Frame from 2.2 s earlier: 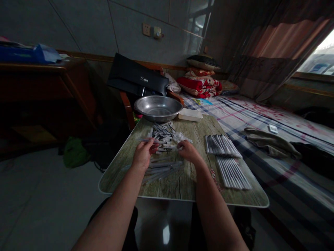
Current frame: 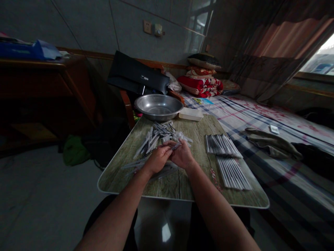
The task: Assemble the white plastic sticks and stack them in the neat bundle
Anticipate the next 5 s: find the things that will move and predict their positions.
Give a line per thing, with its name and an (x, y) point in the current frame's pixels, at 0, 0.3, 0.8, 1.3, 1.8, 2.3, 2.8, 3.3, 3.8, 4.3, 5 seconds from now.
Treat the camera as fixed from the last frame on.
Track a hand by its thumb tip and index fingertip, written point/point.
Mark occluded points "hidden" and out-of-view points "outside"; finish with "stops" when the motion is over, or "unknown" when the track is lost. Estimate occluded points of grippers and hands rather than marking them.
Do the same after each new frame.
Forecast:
white plastic stick: (173, 147) (173, 147) (172, 147) (171, 146) (167, 146) (240, 164) (245, 169) (244, 173) (245, 175) (245, 175) hidden
left hand: (173, 151)/(176, 154) (174, 151)/(178, 151) (173, 150)/(177, 152) (171, 149)/(173, 150) (163, 145)/(162, 133) (161, 147)/(158, 132) (162, 146)/(163, 134) (160, 145)/(161, 134) (148, 139)/(149, 132) (145, 138)/(146, 132) (145, 139)/(147, 133)
right hand: (178, 138)/(166, 145) (180, 138)/(167, 146) (179, 138)/(166, 144) (178, 138)/(171, 142) (173, 147)/(170, 144) (251, 177)/(249, 176) (253, 179)/(252, 179) (251, 184)/(248, 182) (211, 160)/(208, 160) (177, 145)/(174, 142) (175, 149)/(172, 145)

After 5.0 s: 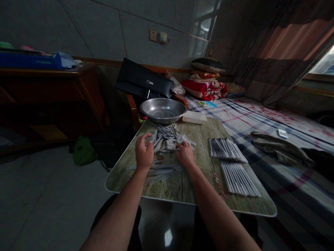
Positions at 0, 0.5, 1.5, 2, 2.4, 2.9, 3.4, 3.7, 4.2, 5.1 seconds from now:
white plastic stick: (150, 139) (151, 141) (145, 141) (143, 140) (148, 141) (151, 142) (156, 143) (158, 144) (157, 144) (149, 143)
left hand: (150, 142)/(151, 136) (152, 144)/(155, 138) (145, 138)/(143, 139) (147, 139)/(143, 139) (151, 140)/(145, 139) (154, 139)/(147, 138) (159, 140)/(160, 140) (161, 143)/(163, 142) (156, 142)/(158, 141) (148, 140)/(147, 139)
right hand: (179, 151)/(175, 148) (180, 153)/(177, 150) (178, 155)/(176, 154) (180, 151)/(179, 150) (186, 146)/(186, 143) (187, 145)/(187, 143) (186, 144)/(184, 144) (177, 146)/(177, 144) (167, 154)/(163, 155) (177, 149)/(173, 141)

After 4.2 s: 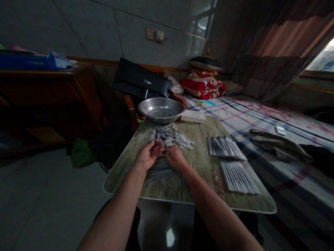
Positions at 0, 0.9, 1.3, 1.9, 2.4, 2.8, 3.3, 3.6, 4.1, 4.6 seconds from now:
white plastic stick: (156, 144) (148, 143) (148, 143) (153, 143) (157, 143) (158, 143) (158, 143) stops
left hand: (154, 141)/(156, 141) (147, 140)/(145, 139) (148, 140)/(146, 139) (155, 140)/(154, 140) (158, 144)/(156, 143) (158, 143)/(156, 142) (159, 142)/(156, 142) stops
right hand: (166, 154)/(162, 155) (176, 148)/(172, 140) (178, 148)/(174, 146) (179, 148)/(175, 148) (175, 144)/(174, 141) (174, 144)/(175, 143) (174, 144)/(174, 143) (174, 145)/(173, 143) (178, 140)/(177, 150) (176, 142)/(176, 147)

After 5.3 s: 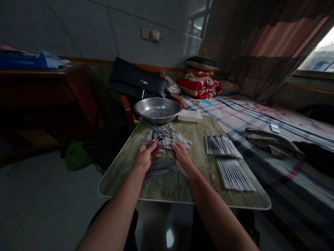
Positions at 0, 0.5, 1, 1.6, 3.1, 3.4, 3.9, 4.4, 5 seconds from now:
white plastic stick: (158, 144) (157, 144) (147, 147) (151, 152) (172, 150) (174, 149) (175, 149) (173, 149) (200, 158)
left hand: (157, 143)/(154, 143) (159, 144)/(155, 142) (145, 139)/(147, 139) (156, 145)/(158, 146) (172, 153)/(176, 155) (173, 153)/(178, 154) (174, 153)/(179, 155) (172, 152)/(175, 149) (167, 150)/(169, 142)
right hand: (171, 143)/(172, 150) (171, 144)/(173, 149) (184, 141)/(182, 141) (174, 151)/(171, 149) (178, 140)/(167, 146) (180, 141)/(170, 144) (180, 142)/(171, 142) (179, 141)/(173, 144) (211, 163)/(206, 159)

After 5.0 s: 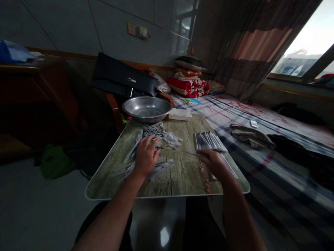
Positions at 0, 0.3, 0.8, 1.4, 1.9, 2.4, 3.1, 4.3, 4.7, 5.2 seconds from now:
white plastic stick: (190, 153) (237, 163) (230, 164) (232, 165) hidden hidden hidden hidden hidden hidden
thin dark refill rod: hidden hidden hidden hidden hidden hidden hidden (146, 156) (145, 140) (149, 137)
left hand: (158, 148)/(160, 140) (156, 148)/(158, 140) (152, 146)/(154, 139) (124, 137)/(127, 133) (122, 136)/(126, 133) (122, 137)/(124, 133) (124, 139)/(125, 134) (122, 136)/(125, 141) (116, 137)/(121, 140) (117, 137)/(121, 140)
right hand: (199, 157)/(196, 154) (244, 171)/(242, 170) (237, 171)/(234, 171) (181, 157)/(177, 155) (156, 149)/(154, 149) (154, 149)/(147, 145) (151, 148)/(147, 148) (154, 150)/(151, 148) (159, 140)/(156, 140) (166, 138)/(163, 138)

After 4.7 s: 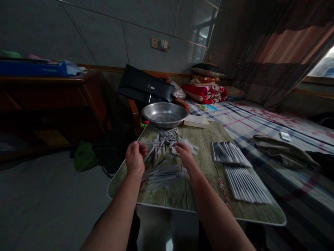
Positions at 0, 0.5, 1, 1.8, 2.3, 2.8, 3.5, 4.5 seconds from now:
white plastic stick: (139, 144) (140, 144) (148, 145) (158, 147) (145, 145) (145, 145) (163, 145) (164, 145)
thin dark refill rod: (162, 146) (166, 143) (167, 144) (169, 146) hidden hidden hidden hidden
left hand: (137, 140)/(141, 144) (137, 141)/(140, 144) (152, 142)/(151, 144) (164, 149)/(161, 148) (144, 143)/(144, 144) (143, 142)/(144, 144) (156, 142)/(155, 146) (158, 142)/(156, 145)
right hand: (175, 147)/(172, 146) (182, 145)/(179, 145) (182, 145)/(179, 144) (183, 144)/(178, 143) (173, 151)/(168, 145) (171, 148)/(167, 148) (179, 145)/(179, 144) (178, 145)/(178, 144)

